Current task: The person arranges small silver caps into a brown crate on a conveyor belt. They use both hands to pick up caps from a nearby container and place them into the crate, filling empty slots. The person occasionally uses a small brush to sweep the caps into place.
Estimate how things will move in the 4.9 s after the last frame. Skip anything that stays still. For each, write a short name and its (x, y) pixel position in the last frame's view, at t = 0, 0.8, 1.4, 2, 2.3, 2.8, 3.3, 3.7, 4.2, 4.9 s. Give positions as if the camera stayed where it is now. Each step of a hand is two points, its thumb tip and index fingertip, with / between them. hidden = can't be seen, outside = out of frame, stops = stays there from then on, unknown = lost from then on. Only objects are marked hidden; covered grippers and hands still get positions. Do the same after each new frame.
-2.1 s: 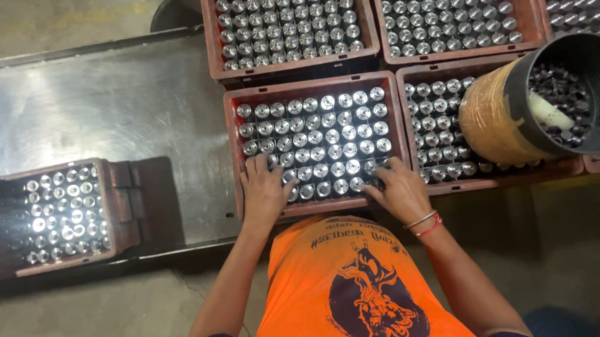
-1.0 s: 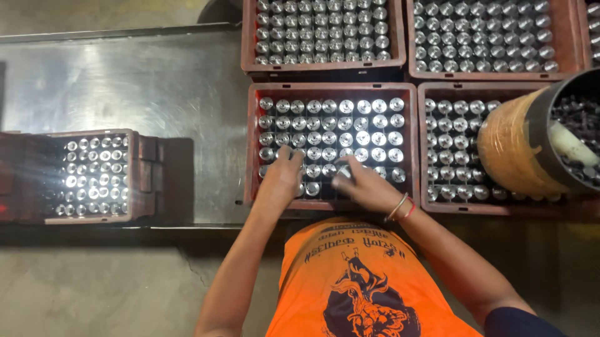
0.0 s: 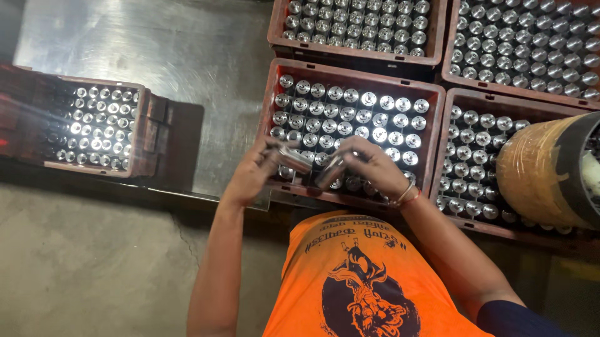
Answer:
silver metal cylinder: hidden hidden hidden hidden hidden (269, 153) (269, 153) (269, 153) (267, 153) (252, 142)
silver metal cylinder: (277, 134) (277, 134) (277, 134) (277, 134) (277, 134) (277, 134) (277, 134) (277, 134) (280, 124) (286, 106)
left hand: (282, 153)/(286, 149) (288, 173)/(274, 164) (276, 166)/(274, 166) (282, 173)/(282, 163) (284, 164)/(281, 158) (262, 171)/(260, 155) (254, 148)/(243, 136) (268, 166)/(243, 138) (277, 172)/(264, 159) (244, 141)/(240, 128)
right hand: (345, 154)/(333, 158) (296, 144)/(306, 137) (306, 111)/(303, 112) (291, 147)/(288, 130) (285, 149)/(286, 136) (288, 156)/(284, 152) (281, 144)/(287, 126) (283, 162)/(282, 154) (274, 137)/(268, 128) (283, 90)/(277, 94)

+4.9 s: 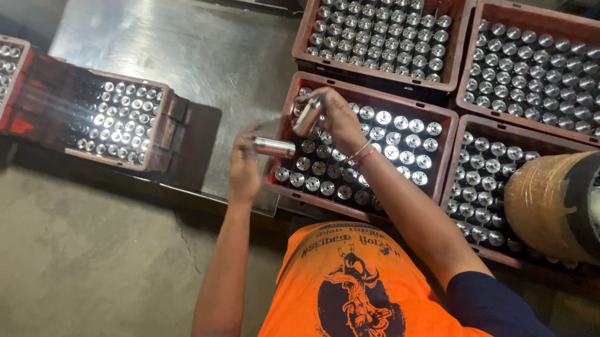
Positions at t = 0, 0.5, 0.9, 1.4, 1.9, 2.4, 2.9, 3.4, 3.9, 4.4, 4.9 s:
handful of small dark caps: hidden hidden hidden hidden hidden hidden hidden hidden hidden outside (508, 221)
silver metal cylinder: (274, 147) (290, 151) hidden hidden hidden hidden hidden hidden hidden hidden hidden
silver metal cylinder: (307, 116) (293, 138) (291, 141) hidden hidden hidden hidden hidden hidden hidden hidden
left hand: (266, 145)/(263, 133) (292, 161)/(282, 145) (289, 160)/(289, 152) (251, 161)/(242, 145) (242, 129)/(242, 109) (583, 223)/outside outside outside outside outside (487, 220)/(479, 222)
right hand: (309, 101)/(302, 104) (299, 144)/(291, 132) (302, 146)/(306, 137) (282, 189)/(292, 167) (322, 183)/(336, 172) (558, 316)/(579, 317) outside outside outside outside (508, 221)/(511, 215)

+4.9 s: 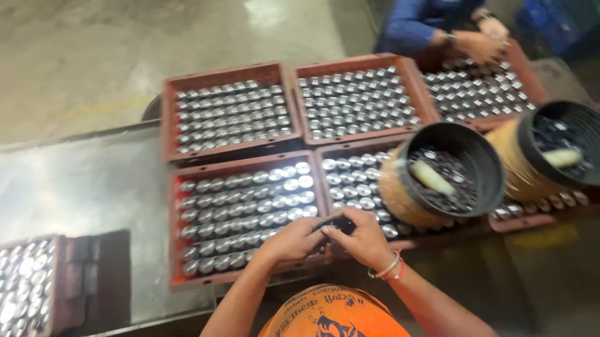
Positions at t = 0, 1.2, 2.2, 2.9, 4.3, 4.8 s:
handful of small dark caps: (336, 227) (130, 253) (175, 246) (157, 235) (151, 252) (171, 246)
left hand: (327, 233)/(330, 236) (119, 229)/(135, 235) (168, 217)/(185, 226) (149, 213)/(159, 219) (149, 233)/(156, 234) (166, 225)/(175, 230)
right hand: (325, 230)/(330, 223) (126, 199)/(125, 196) (165, 228)/(169, 218) (154, 193)/(158, 185) (150, 216)/(144, 211) (164, 212)/(170, 212)

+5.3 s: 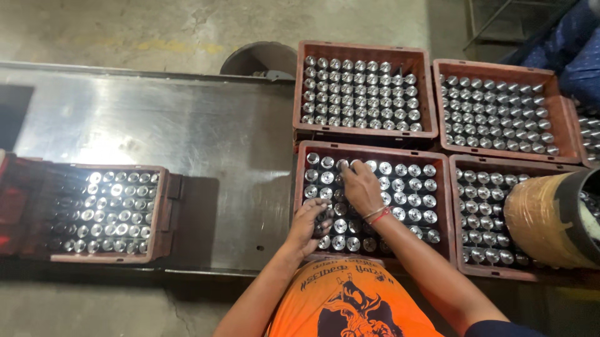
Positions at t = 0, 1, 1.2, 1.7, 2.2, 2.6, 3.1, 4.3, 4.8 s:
handful of small dark caps: (322, 221) (326, 220) (323, 221) (321, 226) (318, 230) (329, 221) (313, 230) (296, 218) (309, 219)
left hand: (324, 205)/(327, 202) (323, 201)/(328, 198) (320, 202)/(325, 198) (319, 209)/(324, 208) (318, 214)/(321, 215) (331, 203)/(334, 205) (314, 214)/(319, 219) (296, 207)/(298, 200) (314, 207)/(310, 203)
right hand: (342, 171)/(342, 164) (330, 211)/(333, 206) (326, 216)/(330, 211) (339, 182)/(338, 176) (325, 186)/(318, 178) (332, 200)/(328, 196) (312, 189)/(312, 186) (321, 203)/(311, 189) (317, 210)/(316, 211)

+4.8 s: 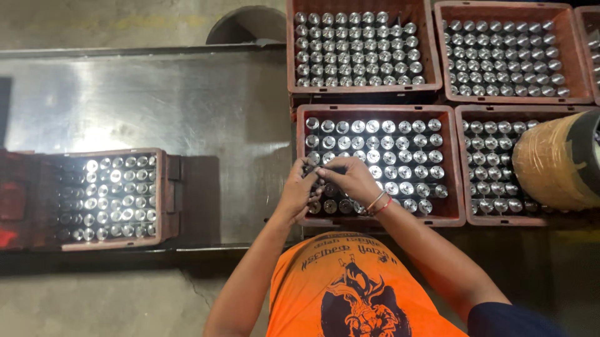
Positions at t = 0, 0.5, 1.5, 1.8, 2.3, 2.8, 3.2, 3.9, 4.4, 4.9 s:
handful of small dark caps: (314, 183) (308, 188) (307, 198) (292, 191) (289, 186) (298, 181) (275, 179) (298, 190) (270, 188) (296, 190)
left hand: (318, 170)/(314, 167) (303, 168)/(312, 173) (312, 178)/(315, 191) (295, 172)/(297, 181) (292, 169)/(297, 170) (301, 161)/(306, 167) (275, 166)/(286, 163) (308, 188)/(305, 185) (273, 174)/(275, 176) (304, 184)/(302, 182)
right hand: (322, 173)/(320, 174) (324, 155)/(330, 159) (320, 180)/(321, 177) (325, 163)/(327, 164) (321, 180)/(320, 173) (308, 171)/(307, 160) (309, 175)/(308, 169) (309, 183)/(311, 182) (312, 204)/(311, 204) (309, 185)/(309, 185)

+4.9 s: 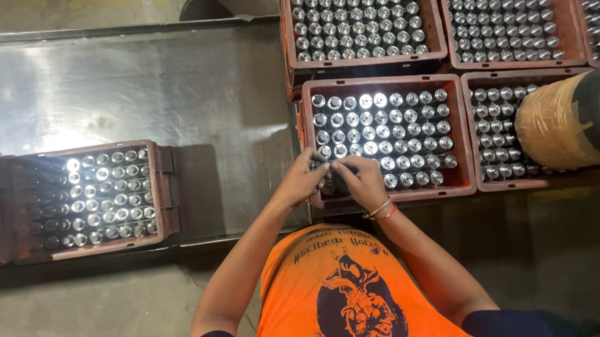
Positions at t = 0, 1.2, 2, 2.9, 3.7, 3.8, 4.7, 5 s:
handful of small dark caps: (320, 171) (294, 182) (321, 177) (326, 172) (322, 177) (321, 177) (343, 171) (355, 165)
left hand: (328, 165)/(325, 163) (295, 166)/(300, 166) (327, 156)/(329, 162) (326, 155)/(330, 160) (323, 163)/(330, 161) (324, 164)/(331, 162) (344, 157)/(350, 164) (358, 147)/(364, 154)
right hand: (335, 165)/(334, 165) (336, 184)/(334, 180) (354, 155)/(349, 153) (332, 186)/(336, 172) (350, 179)/(352, 174) (351, 183)/(349, 177) (359, 174)/(357, 155) (371, 152)/(371, 147)

